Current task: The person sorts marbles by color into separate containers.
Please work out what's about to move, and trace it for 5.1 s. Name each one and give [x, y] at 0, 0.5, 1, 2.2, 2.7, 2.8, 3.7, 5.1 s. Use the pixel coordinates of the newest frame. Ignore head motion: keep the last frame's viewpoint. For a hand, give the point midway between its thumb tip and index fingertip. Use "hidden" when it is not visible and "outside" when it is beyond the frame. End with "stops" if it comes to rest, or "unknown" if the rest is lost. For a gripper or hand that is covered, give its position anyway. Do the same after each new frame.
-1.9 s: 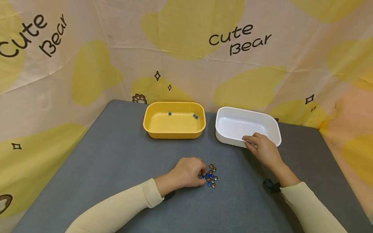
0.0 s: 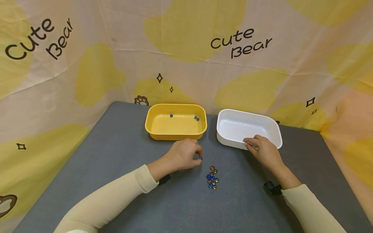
light blue glass marble: [201, 159] [196, 144] [190, 133] [181, 122] [181, 124] [180, 125] [181, 124] [193, 118]
left hand: [198, 160] [193, 146] [188, 133] [178, 123] [177, 125] [177, 125] [177, 124] [176, 122]

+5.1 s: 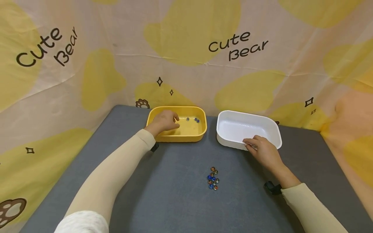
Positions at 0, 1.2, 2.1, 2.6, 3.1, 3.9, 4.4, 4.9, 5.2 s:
dark blue glass marble: [209, 177] [209, 177] [209, 177] [209, 177] [209, 177] [211, 176] [209, 172] [203, 165] [199, 158]
left hand: [177, 123] [189, 130] [202, 156] [205, 170] [207, 175] [206, 177] [204, 174] [199, 166] [195, 160]

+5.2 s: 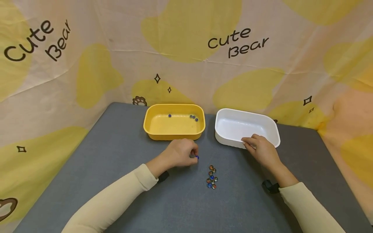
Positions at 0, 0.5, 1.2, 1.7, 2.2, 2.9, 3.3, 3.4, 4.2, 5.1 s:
dark blue glass marble: [198, 157] [193, 148] [183, 135] [177, 130] [175, 125] [176, 124] [178, 125] [177, 125] [178, 125] [187, 117]
left hand: [193, 159] [189, 149] [180, 137] [174, 132] [172, 127] [173, 125] [174, 126] [173, 126] [174, 127] [173, 122]

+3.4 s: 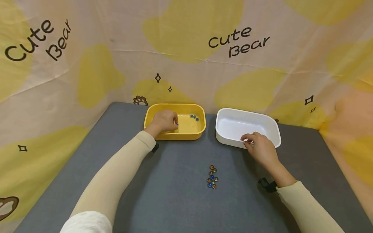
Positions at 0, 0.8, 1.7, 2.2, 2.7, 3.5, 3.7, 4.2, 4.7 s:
dark blue glass marble: [177, 125] [178, 125] [187, 116] stops
left hand: [174, 126] [175, 126] [174, 121] [173, 124] [177, 131] [194, 157] [198, 162] [207, 173] [211, 175]

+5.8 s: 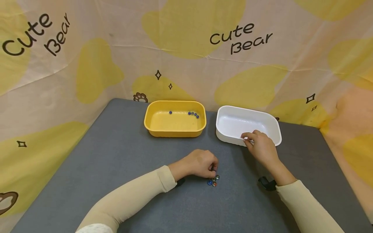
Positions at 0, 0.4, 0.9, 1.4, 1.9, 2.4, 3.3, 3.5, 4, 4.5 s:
blue glass marble: [216, 172] [216, 166] [210, 157] [203, 148] [196, 140] [190, 131] [183, 121] stops
left hand: [211, 174] [211, 167] [206, 159] [200, 150] [194, 141] [189, 132] [181, 124] stops

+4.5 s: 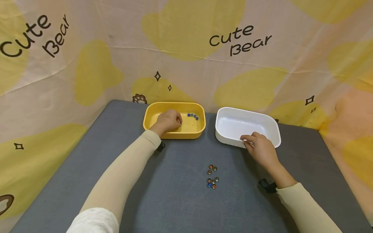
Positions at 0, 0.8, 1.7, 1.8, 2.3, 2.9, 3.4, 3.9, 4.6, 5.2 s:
blue glass marble: [181, 124] [182, 121] [184, 116] stops
blue glass marble: [209, 185] [209, 185] [209, 185] [209, 185] [209, 185] [209, 185] [209, 185] [208, 185] [209, 185] [210, 177]
left hand: [178, 124] [178, 122] [175, 123] [176, 123] [185, 132] [201, 168] [207, 186] [207, 187] [206, 186] [207, 179]

